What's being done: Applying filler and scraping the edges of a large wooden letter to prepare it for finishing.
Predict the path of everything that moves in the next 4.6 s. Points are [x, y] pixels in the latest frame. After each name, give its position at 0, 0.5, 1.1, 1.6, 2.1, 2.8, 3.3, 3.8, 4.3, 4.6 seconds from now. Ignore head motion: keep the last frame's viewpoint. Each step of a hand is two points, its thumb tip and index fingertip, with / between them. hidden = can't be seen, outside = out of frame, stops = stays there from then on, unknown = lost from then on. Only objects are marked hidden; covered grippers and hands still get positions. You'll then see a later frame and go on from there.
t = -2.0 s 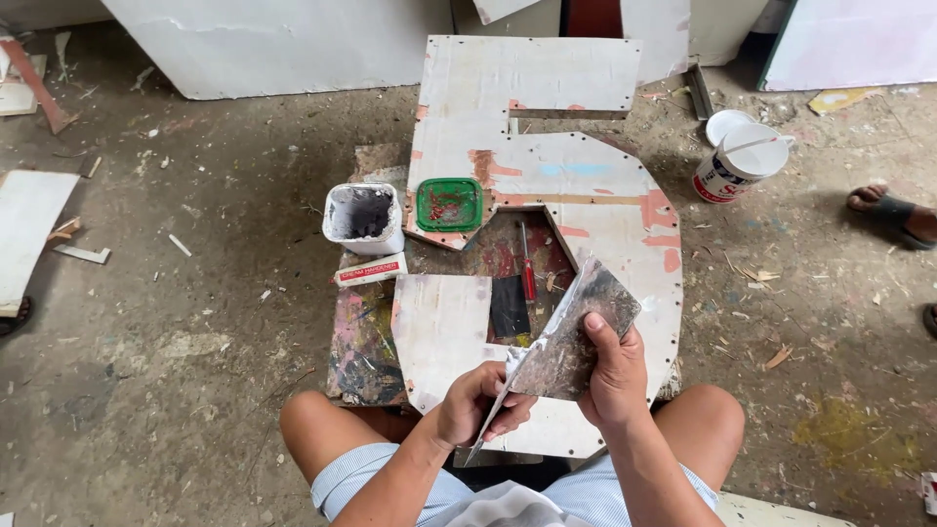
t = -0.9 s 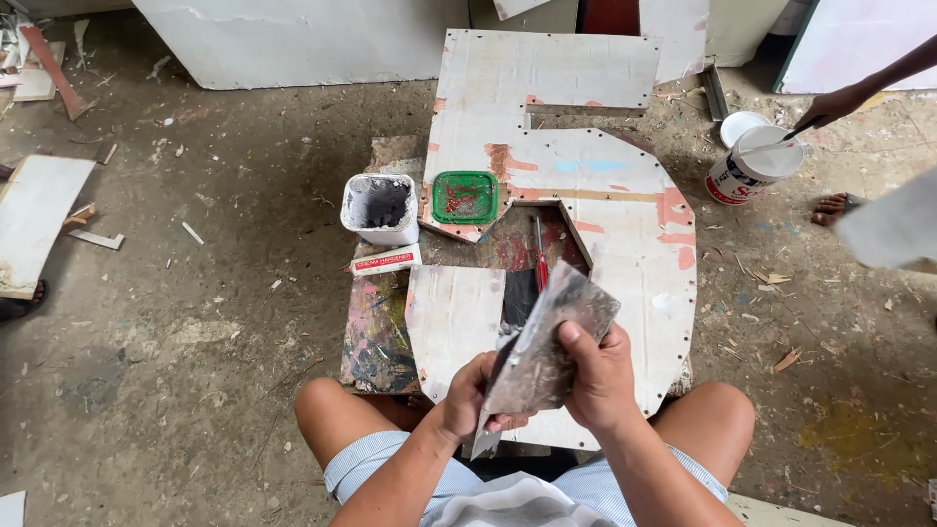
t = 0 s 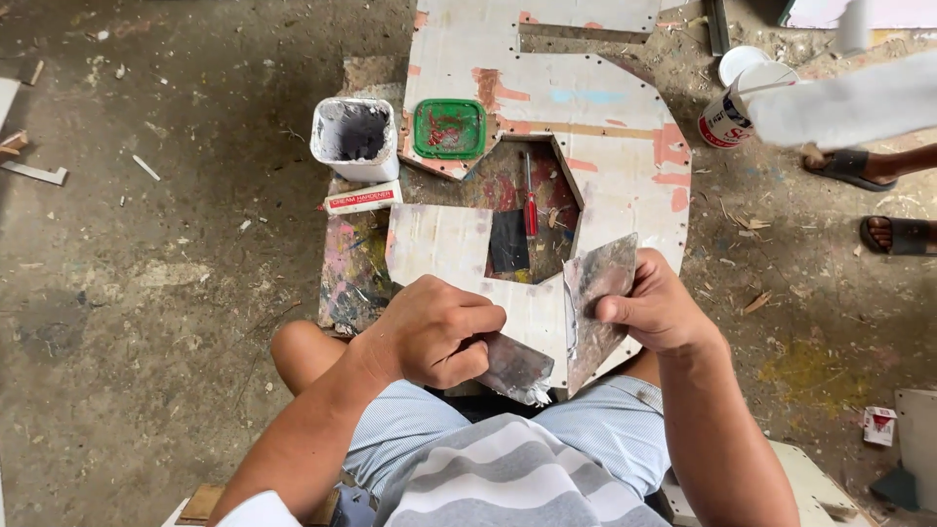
narrow metal scraper with hook: [490, 354] [520, 386] [516, 378] [522, 389] [507, 370] [504, 362] [505, 357] [506, 334] [522, 280] [530, 275]
wide metal scraper plate: [600, 310] [543, 330] [591, 327] [579, 364] [611, 337] [613, 346] [613, 347] [619, 335] [664, 287] [654, 265]
left hand: [482, 350]/[486, 340] [513, 375]/[507, 362] [510, 369]/[512, 358] [513, 380]/[514, 363] [499, 360]/[500, 353] [495, 351]/[497, 346] [498, 345]/[498, 342] [503, 318]/[506, 326] [508, 275]/[514, 278] [514, 272]/[525, 260]
right hand: [599, 308]/[601, 302] [550, 300]/[519, 288] [600, 317]/[564, 293] [547, 320]/[554, 342] [620, 340]/[605, 318] [612, 352]/[637, 319] [603, 353]/[637, 323] [608, 328]/[641, 311] [676, 277]/[690, 274] [696, 250]/[699, 254]

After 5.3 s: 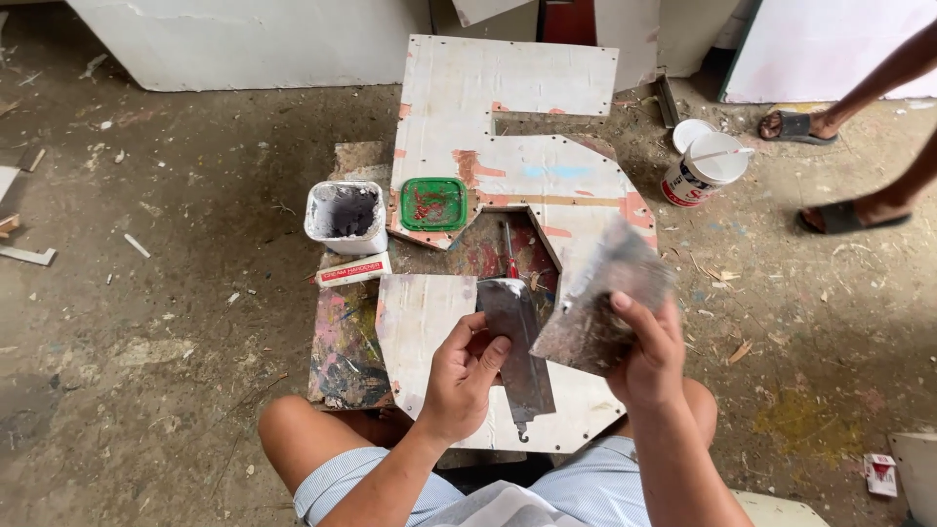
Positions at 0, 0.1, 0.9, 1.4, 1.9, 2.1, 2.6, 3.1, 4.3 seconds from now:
narrow metal scraper with hook: [517, 350] [508, 342] [512, 376] [490, 352] [514, 351] [509, 344] [493, 351] stops
wide metal scraper plate: [606, 300] [614, 307] [600, 312] [662, 279] [621, 291] [630, 290] [632, 303] [603, 332] [606, 308]
left hand: [504, 345]/[509, 324] [496, 341]/[500, 313] [509, 373]/[509, 334] [484, 347]/[489, 318] [506, 340]/[499, 332] [504, 342]/[504, 326] [496, 351]/[494, 324] [499, 358]/[497, 333] [483, 354]/[478, 329]
right hand: [616, 300]/[623, 274] [619, 312]/[642, 285] [603, 304]/[633, 284] [677, 297]/[711, 264] [637, 309]/[653, 282] [644, 309]/[660, 283] [641, 321]/[652, 287] [606, 346]/[598, 327] [630, 332]/[634, 298]

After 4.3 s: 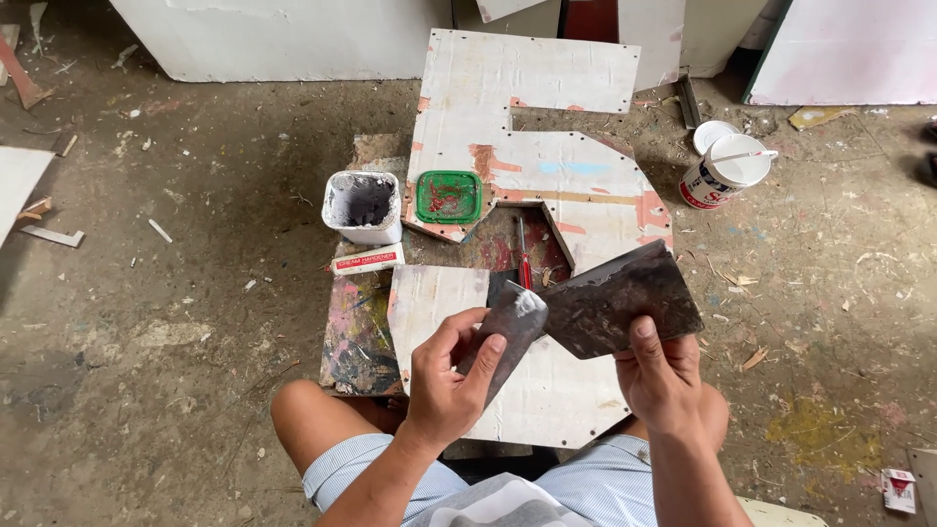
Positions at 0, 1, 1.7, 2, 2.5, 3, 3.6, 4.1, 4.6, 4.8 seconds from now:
narrow metal scraper with hook: [501, 344] [517, 346] [498, 339] [508, 339] [497, 338] [495, 336] [494, 332] [594, 412] [553, 368] [533, 355]
wide metal scraper plate: [621, 303] [575, 314] [591, 305] [586, 309] [555, 349] [560, 358] [566, 348] [632, 307] [579, 323] [607, 318]
left hand: [496, 342]/[491, 318] [509, 337]/[492, 332] [482, 324]/[466, 327] [492, 324]/[474, 334] [486, 323]/[468, 329] [484, 323]/[465, 331] [481, 319]/[462, 325] [585, 386]/[562, 384] [539, 345]/[521, 350] [516, 330]/[502, 335]
right hand: [644, 329]/[649, 295] [572, 341]/[558, 341] [609, 328]/[595, 311] [598, 337]/[585, 317] [554, 360]/[556, 373] [560, 361]/[573, 380] [568, 353]/[566, 371] [632, 260]/[587, 262] [586, 315]/[572, 315] [623, 319]/[636, 313]

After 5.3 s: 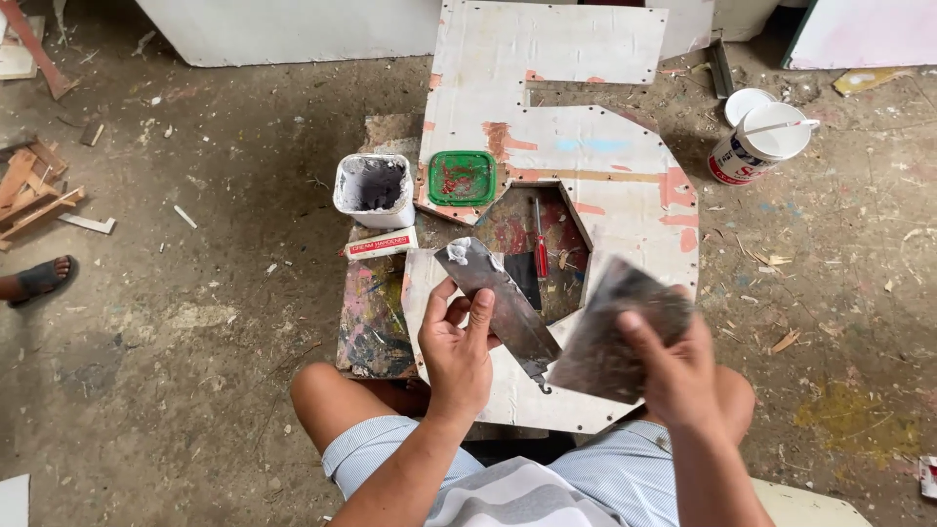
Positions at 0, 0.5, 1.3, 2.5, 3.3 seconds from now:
narrow metal scraper with hook: [499, 305] [530, 321] [537, 350] [518, 335] [338, 391]
wide metal scraper plate: [618, 332] [595, 328] [681, 273] [622, 331] [549, 239]
left hand: [484, 292]/[474, 283] [524, 319]/[519, 295] [528, 331]/[531, 326] [511, 324]/[516, 315] [327, 369]/[335, 367]
right hand: [620, 315]/[635, 305] [584, 312]/[612, 285] [714, 278]/[724, 249] [653, 334]/[635, 309] [563, 251]/[538, 222]

